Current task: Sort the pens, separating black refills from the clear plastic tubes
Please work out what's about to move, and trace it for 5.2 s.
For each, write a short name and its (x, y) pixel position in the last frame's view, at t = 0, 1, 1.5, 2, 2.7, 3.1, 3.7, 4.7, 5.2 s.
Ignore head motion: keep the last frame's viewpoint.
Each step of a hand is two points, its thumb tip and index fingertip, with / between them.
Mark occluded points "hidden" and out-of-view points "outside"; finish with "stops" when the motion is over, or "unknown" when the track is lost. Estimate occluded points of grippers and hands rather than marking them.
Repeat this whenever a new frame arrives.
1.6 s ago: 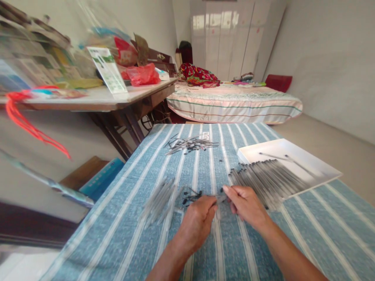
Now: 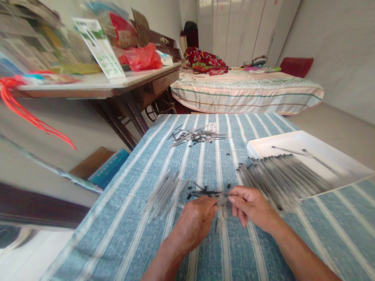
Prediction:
clear plastic pen tube: (220, 201) (218, 202) (191, 194) (201, 186) (171, 179) (169, 187) hidden hidden hidden
black pen refill: (227, 194) (227, 195) (230, 180) (218, 184) stops
clear plastic pen tube: hidden hidden hidden hidden hidden (247, 188) (215, 194) (208, 188) (213, 201)
left hand: (215, 207)/(218, 215) (214, 205)/(214, 215) (194, 199)/(196, 205) (203, 184)/(201, 180) (179, 169)/(177, 175) (177, 184)/(171, 179) (219, 185)/(220, 187) (209, 195)/(206, 210) (211, 208)/(206, 221)
right hand: (228, 197)/(230, 205) (227, 199)/(226, 202) (250, 180)/(252, 187) (207, 218)/(212, 222) (212, 212)/(217, 209) (250, 202)/(254, 203) (224, 217)/(222, 223) (219, 181)/(224, 201) (219, 195)/(226, 209)

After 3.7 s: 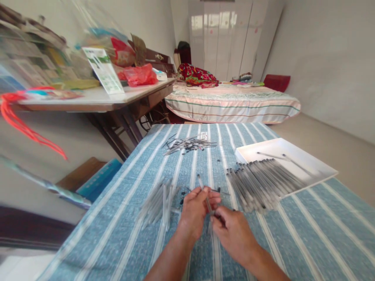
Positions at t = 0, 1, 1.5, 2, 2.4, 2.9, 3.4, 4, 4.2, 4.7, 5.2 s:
clear plastic pen tube: (206, 197) (200, 191) (205, 204) (206, 203) (206, 207) stops
left hand: (210, 188)/(210, 190) (200, 197)/(197, 211) (203, 210)/(199, 223) (203, 209)/(201, 217) (202, 214)/(199, 226) (203, 213)/(199, 224) (201, 211)/(199, 223) (202, 211)/(198, 222) (202, 211)/(199, 223) (202, 211)/(200, 222) (201, 213)/(201, 223)
right hand: (215, 218)/(213, 224) (209, 183)/(214, 202) (210, 197)/(217, 210) (212, 196)/(221, 211) (211, 203)/(216, 213) (210, 202)/(214, 211) (210, 199)/(215, 210) (209, 201)/(214, 208) (208, 205)/(210, 203) (209, 202)/(213, 207) (212, 202)/(218, 214)

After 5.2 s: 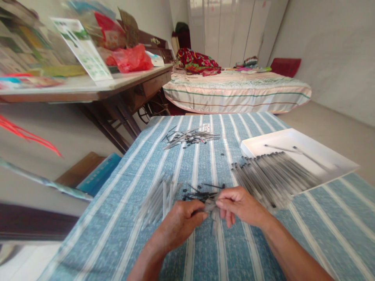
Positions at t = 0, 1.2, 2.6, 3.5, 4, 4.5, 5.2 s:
clear plastic pen tube: (208, 206) (161, 187) hidden hidden hidden hidden hidden
clear plastic pen tube: hidden (240, 182) (188, 187) (213, 198) stops
left hand: (204, 214)/(204, 224) (169, 194)/(166, 194) (189, 173)/(192, 175) (214, 204)/(209, 220) (211, 209)/(206, 225) stops
right hand: (215, 203)/(223, 215) (247, 194)/(248, 197) (194, 207)/(191, 221) (216, 185)/(224, 201) (215, 195)/(222, 208) (215, 197)/(220, 205) (217, 195)/(222, 205)

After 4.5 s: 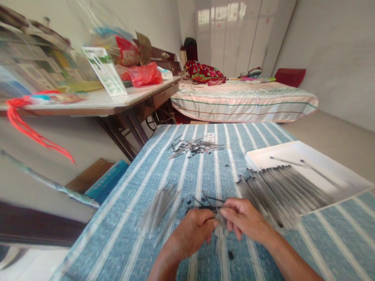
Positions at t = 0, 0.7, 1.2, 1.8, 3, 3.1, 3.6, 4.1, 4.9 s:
clear plastic pen tube: (217, 216) (219, 216) (217, 216) (197, 212) hidden hidden hidden hidden hidden
black pen refill: hidden hidden (229, 208) (239, 192) hidden hidden hidden hidden hidden
clear plastic pen tube: hidden hidden hidden hidden (219, 207) (214, 206) (190, 203) (205, 200) (221, 212)
left hand: (215, 222)/(210, 239) (216, 224)/(211, 241) (215, 225)/(210, 242) (200, 218)/(197, 231) (216, 199)/(222, 202) (212, 198)/(216, 199) (190, 189)/(192, 192) (213, 196)/(211, 211) (220, 219)/(217, 235)
right hand: (221, 213)/(226, 221) (223, 210)/(228, 221) (228, 210)/(230, 211) (251, 189)/(254, 196) (232, 228)/(233, 235) (223, 227)/(224, 231) (196, 222)/(189, 217) (222, 211)/(226, 220) (223, 209)/(230, 223)

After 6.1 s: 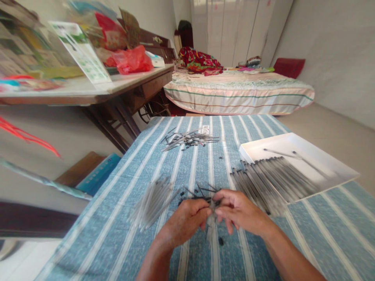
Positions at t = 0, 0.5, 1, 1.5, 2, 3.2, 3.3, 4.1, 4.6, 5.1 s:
clear plastic pen tube: (212, 205) (210, 205) (210, 208) (168, 198) (157, 192) hidden hidden hidden hidden hidden
black pen refill: hidden hidden (217, 205) (228, 186) hidden hidden hidden hidden hidden hidden
clear plastic pen tube: hidden hidden hidden hidden (237, 190) (134, 182) (175, 189) (210, 205) stops
left hand: (210, 211)/(206, 228) (209, 212)/(204, 229) (210, 214)/(206, 231) (173, 202)/(169, 208) (169, 192)/(166, 190) (151, 177)/(154, 182) (176, 184)/(175, 194) (209, 209)/(206, 224) stops
right hand: (213, 209)/(213, 209) (218, 206)/(216, 201) (214, 207)/(220, 215) (242, 187)/(243, 196) (244, 202)/(242, 205) (201, 245)/(199, 235) (206, 227)/(207, 223) (213, 202)/(214, 210) (214, 204)/(215, 208) (213, 201)/(219, 213)

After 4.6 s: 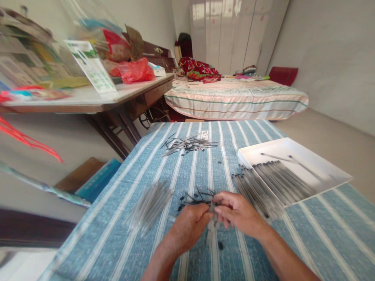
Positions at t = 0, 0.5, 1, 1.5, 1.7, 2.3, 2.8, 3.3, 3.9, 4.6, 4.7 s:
clear plastic pen tube: (212, 208) (211, 208) (211, 209) (211, 210) (211, 211) (153, 197) hidden hidden hidden hidden hidden
clear pen with black refill: hidden hidden hidden hidden hidden (242, 199) (221, 207) (191, 199) (193, 199) (213, 208) (215, 206)
left hand: (211, 213)/(207, 228) (210, 214)/(206, 229) (210, 215)/(205, 229) (210, 215)/(204, 229) (207, 216)/(202, 230) (154, 203)/(154, 196) (207, 198)/(209, 198) (190, 186)/(194, 190) (198, 192)/(194, 205) (215, 214)/(213, 228) (216, 215)/(213, 228)
right hand: (213, 208)/(215, 211) (213, 204)/(219, 217) (214, 206)/(219, 216) (214, 206)/(217, 214) (218, 202)/(223, 212) (242, 203)/(244, 209) (234, 216)/(236, 223) (196, 219)/(196, 226) (212, 219)/(214, 230) (217, 205)/(216, 210) (217, 203)/(221, 215)

